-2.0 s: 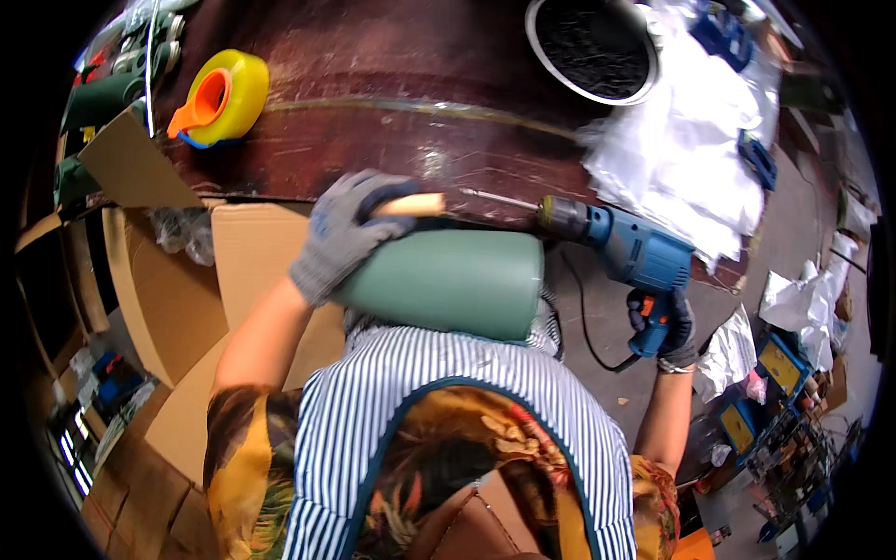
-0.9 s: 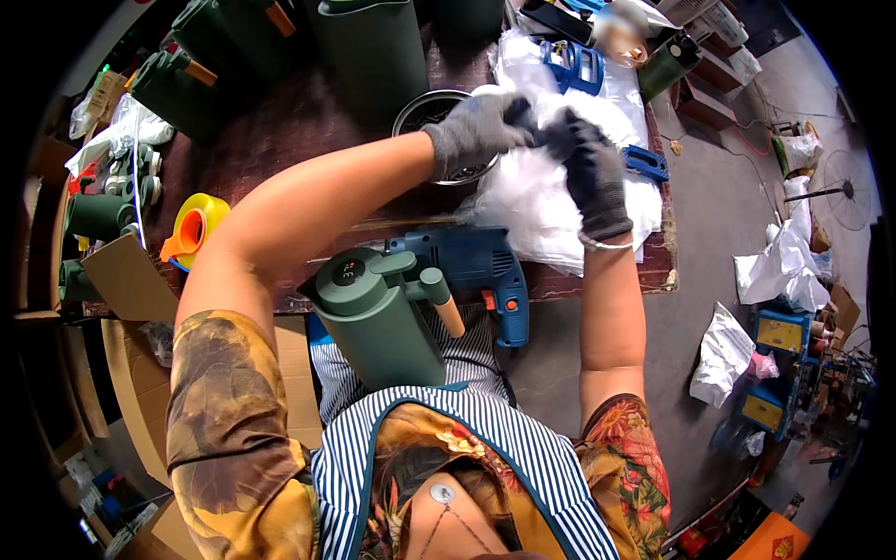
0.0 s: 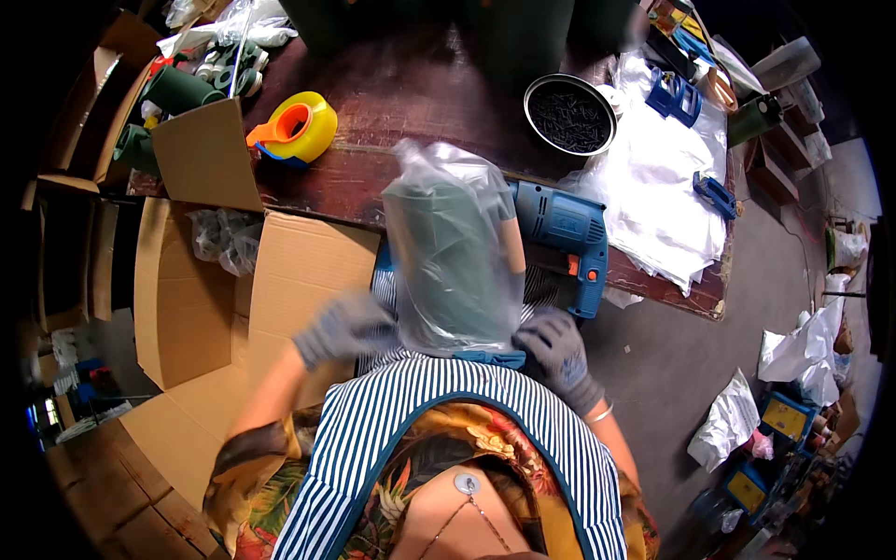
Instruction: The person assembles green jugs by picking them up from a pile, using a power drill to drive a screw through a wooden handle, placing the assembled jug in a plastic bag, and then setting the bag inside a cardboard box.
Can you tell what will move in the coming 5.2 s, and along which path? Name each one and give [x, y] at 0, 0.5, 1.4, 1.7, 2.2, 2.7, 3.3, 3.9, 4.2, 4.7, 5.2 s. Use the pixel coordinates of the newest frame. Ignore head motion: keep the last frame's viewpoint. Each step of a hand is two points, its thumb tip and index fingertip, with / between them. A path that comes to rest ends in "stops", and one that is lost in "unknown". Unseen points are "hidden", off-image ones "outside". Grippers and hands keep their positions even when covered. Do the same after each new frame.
blue power drill: [563, 224] [563, 224] [563, 224] [557, 221] [585, 240] [585, 242] [578, 253] [580, 253] [589, 255] stops
green jug with wooden handle: [448, 263] [396, 306] [236, 274] [243, 287] [256, 311] [256, 311] hidden hidden hidden hidden hidden
clear plastic bag: [448, 245] [352, 330] [233, 276] [241, 289] [256, 311] [256, 311] hidden hidden hidden hidden hidden
green jug with wooden handle: [525, 35] [525, 35] [525, 35] [527, 37] [352, 179] [469, 304] [470, 292] stops
left hand: [384, 322]/[390, 300] [373, 276]/[380, 232] [259, 242]/[256, 216] [584, 5]/outside [247, 158]/[246, 123] [390, 313]/[402, 277] [562, 133]/[562, 106] [532, 108]/[539, 95] [448, 176]/[457, 177] [445, 174]/[456, 175] [448, 167]/[458, 170]
right hand: [525, 346]/[520, 328] [516, 366]/[513, 344] [564, 319]/[580, 293] [569, 290]/[626, 257] [590, 306]/[640, 280] [585, 307]/[637, 279] [571, 317]/[617, 284] [580, 318]/[615, 286] [607, 316]/[617, 295] stops

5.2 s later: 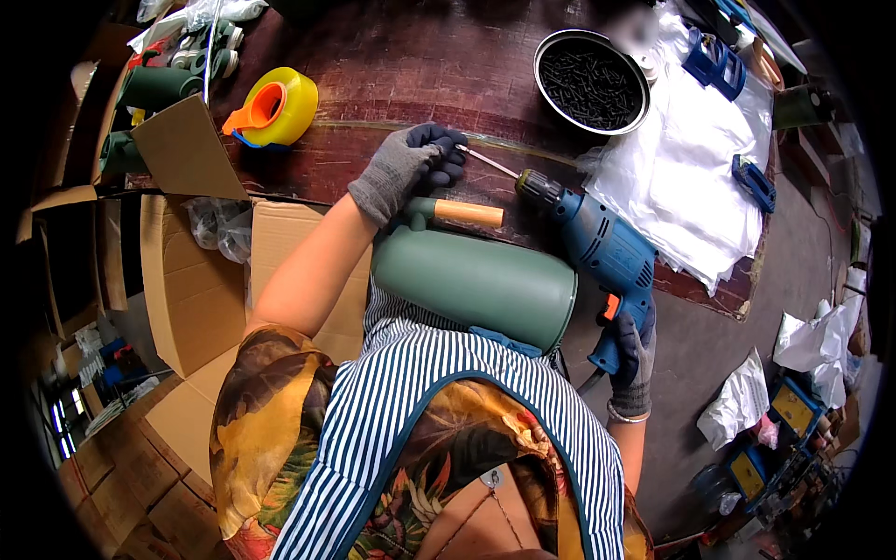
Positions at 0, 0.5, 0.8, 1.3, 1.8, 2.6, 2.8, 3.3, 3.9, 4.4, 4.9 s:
blue power drill: [610, 246] [608, 244] [608, 247] [635, 272] [644, 282] [614, 250] [613, 249] [613, 251] [612, 250] [613, 248] [604, 244]
green jug with wooden handle: [473, 284] [473, 284] [473, 284] [447, 282] [452, 288] [453, 291] [454, 292] [454, 295] [456, 298] [457, 301] [422, 268]
black screw: [455, 146] [458, 141] [459, 147] [488, 184] [492, 234] hidden hidden hidden hidden hidden hidden
left hand: [448, 139]/[461, 140] [448, 136]/[461, 135] [451, 141]/[462, 140] [425, 221]/[439, 186] [427, 225]/[440, 198] [423, 219]/[435, 199] [422, 219]/[434, 198] [421, 219]/[434, 199] [422, 217]/[435, 198] [425, 224]/[437, 196] [429, 255]/[459, 235]
right hand: [622, 316]/[635, 289] [621, 316]/[632, 288] [639, 301]/[617, 287] [677, 316]/[643, 312] [692, 316]/[659, 327] [671, 284]/[633, 291] [669, 282]/[632, 290] [666, 280]/[629, 288] [660, 289]/[627, 289] [655, 290]/[626, 285] [636, 288]/[613, 278]

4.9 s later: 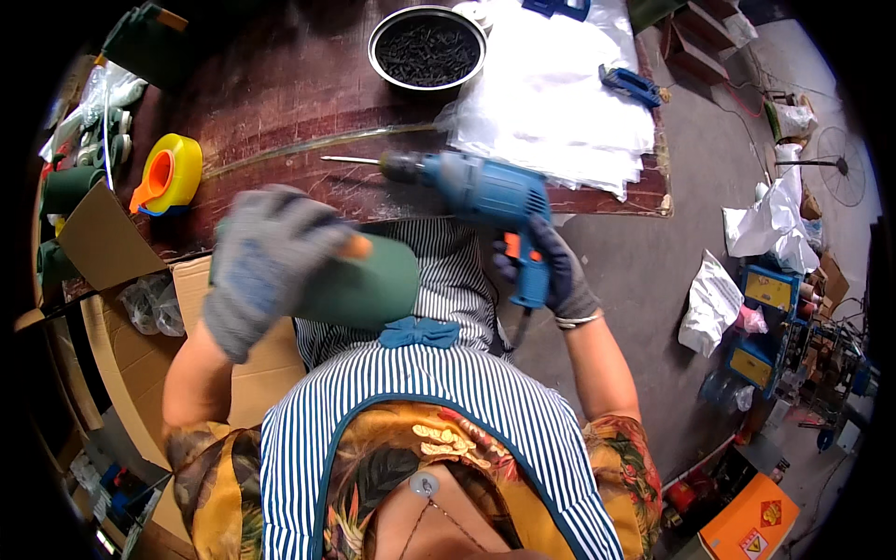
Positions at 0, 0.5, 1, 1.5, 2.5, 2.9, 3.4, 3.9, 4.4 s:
blue power drill: [490, 189] [468, 162] [468, 162] [468, 162] [468, 162] [468, 162] [476, 175] [527, 190] [518, 196]
green jug with wooden handle: [336, 280] [375, 231] [372, 247] [372, 247] [129, 408] [204, 350] [191, 345] [176, 339] [176, 339]
clear plastic bag: hidden [551, 100] [510, 41] [305, 181] [123, 407] [198, 353] [188, 347] [176, 339] [176, 339]
green jug with wooden handle: [151, 49] [151, 49] [151, 49] [151, 49] [151, 49] [151, 49] [149, 53] [323, 273] [367, 268]
left hand: [320, 253]/[339, 224] [480, 264]/[522, 249] [462, 15]/outside [305, 281]/[297, 260] [140, 431]/[123, 419] [195, 332]/[186, 315] [153, 18]/outside [250, 208]/[259, 168] [413, 70]/[426, 32]
right hand: [539, 219]/[516, 221] [571, 93]/[576, 90] [596, 46]/[579, 37] [454, 228]/[451, 210] [408, 268]/[397, 249] [442, 278]/[430, 252] [504, 239]/[545, 178] [541, 256]/[576, 226] [531, 261]/[566, 227]

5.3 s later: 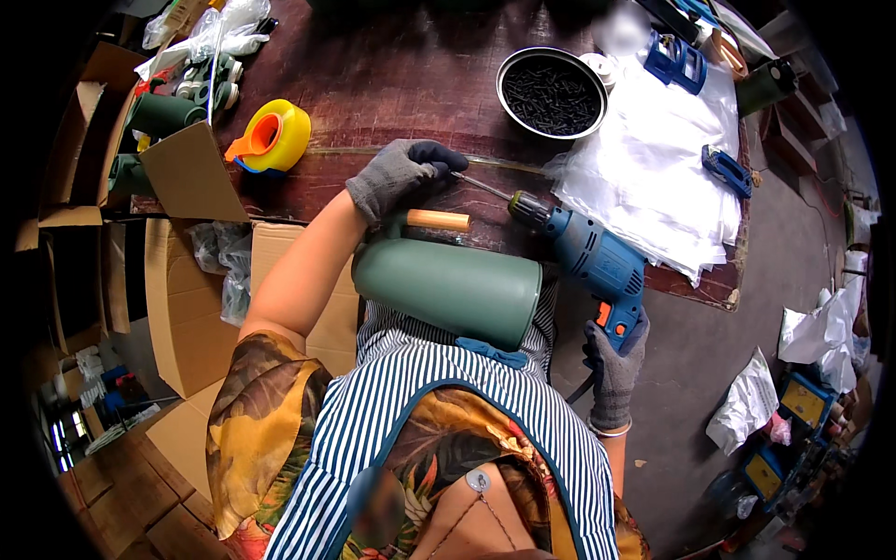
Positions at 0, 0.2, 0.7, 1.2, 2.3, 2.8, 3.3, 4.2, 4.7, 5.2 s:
blue power drill: [599, 258] [600, 257] [600, 256] [624, 285] [594, 253] [591, 253] [550, 214] stops
green jug with wooden handle: [448, 287] [448, 287] [448, 287] [438, 288] [442, 302] [444, 309] [421, 283] [446, 262] [446, 262] [457, 261]
clear plastic bag: hidden hidden hidden hidden hidden hidden hidden [627, 108] [415, 173] [442, 273]
black screw: [451, 172] [455, 173] [454, 163] [472, 235] hidden hidden hidden hidden hidden hidden
left hand: [442, 173]/[460, 163] [441, 174]/[462, 159] [437, 179]/[436, 142] [420, 234]/[433, 201] [414, 234]/[428, 210] [422, 242]/[431, 206] [464, 284]/[488, 265] [612, 53]/[605, 47] [379, 245]/[367, 225] [463, 229]/[481, 176]
right hand: [592, 326]/[628, 305] [592, 326]/[628, 305] [639, 303]/[615, 293] [672, 313]/[643, 317] [650, 264]/[613, 284] [637, 278]/[611, 282] [583, 255]/[591, 247] [700, 124]/[686, 117] [523, 284]/[523, 258] [498, 385]/[499, 354]

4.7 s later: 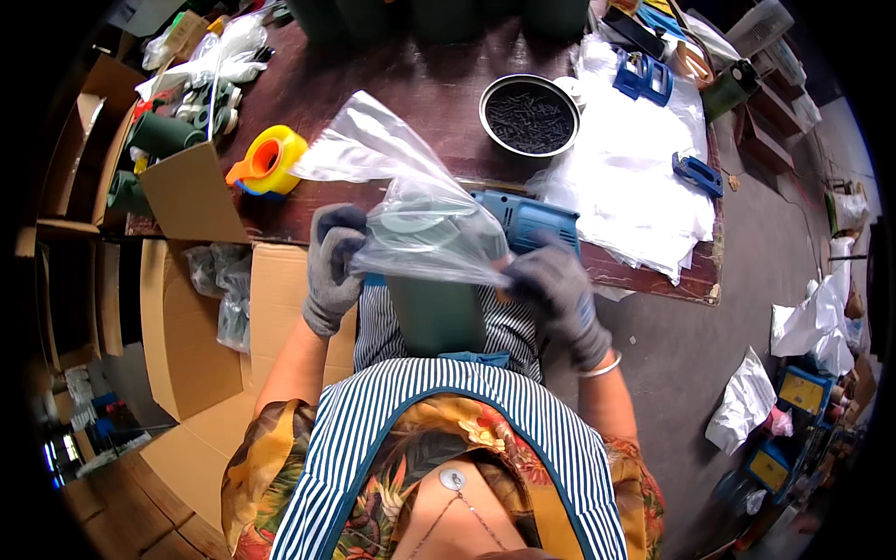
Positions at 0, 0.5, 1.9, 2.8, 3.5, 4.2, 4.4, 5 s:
blue power drill: [535, 224] [535, 224] [550, 236] [563, 243] [558, 262] [558, 259] [559, 258] [570, 271]
green jug with wooden handle: [434, 284] [447, 280] [235, 322] stops
clear plastic bag: [406, 196] [434, 289] [235, 322] stops
green jug with wooden handle: hidden hidden outside [439, 305] stops
left hand: [376, 261]/[366, 241] [454, 242]/[469, 193] [239, 50]/[237, 17] [389, 261]/[395, 232] [545, 131]/[555, 116] [540, 129]/[548, 115] [507, 101]/[511, 80] [514, 132]/[528, 108]
right hand: [512, 290]/[510, 265] [494, 392]/[493, 364] [552, 287]/[608, 244] [575, 306]/[601, 266] [570, 315]/[602, 277] [569, 313]/[601, 277] [573, 319]/[602, 285] [579, 330]/[608, 298]

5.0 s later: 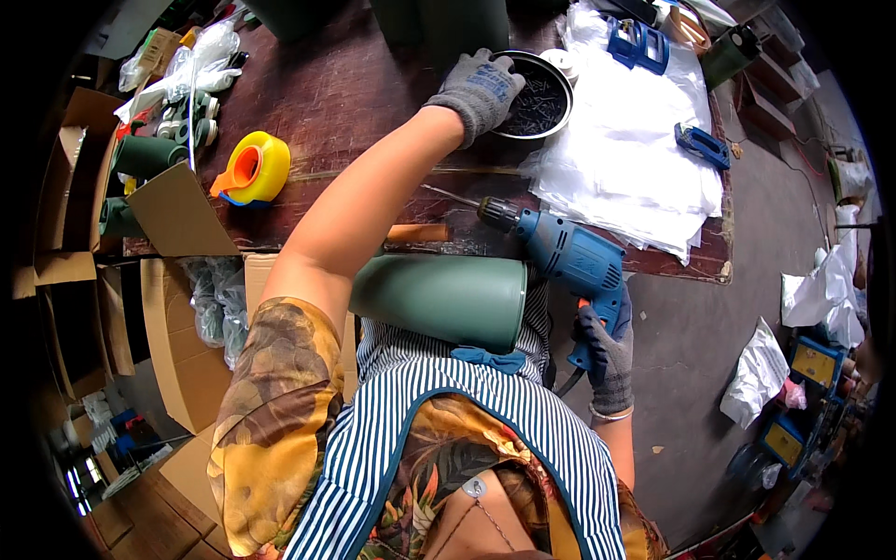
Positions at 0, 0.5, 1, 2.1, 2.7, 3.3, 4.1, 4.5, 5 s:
blue power drill: [573, 255] [571, 254] [573, 251] [576, 253] [577, 251] [622, 274] [592, 250] stops
black screw: hidden hidden [415, 176] [425, 178] [422, 174] [461, 246] hidden hidden hidden
left hand: [503, 112]/[515, 85] [497, 90]/[501, 72] [400, 169]/[411, 165] [423, 168]/[424, 173] [398, 203]/[393, 160] [396, 253]/[409, 222] [390, 253]/[404, 231] stops
right hand: [585, 317]/[615, 282] [588, 313]/[612, 280] [589, 310]/[601, 285] [589, 311]/[603, 288] [615, 300]/[598, 289] [668, 297]/[643, 306] [642, 261]/[614, 280] [641, 250]/[604, 277] [637, 254]/[600, 272]

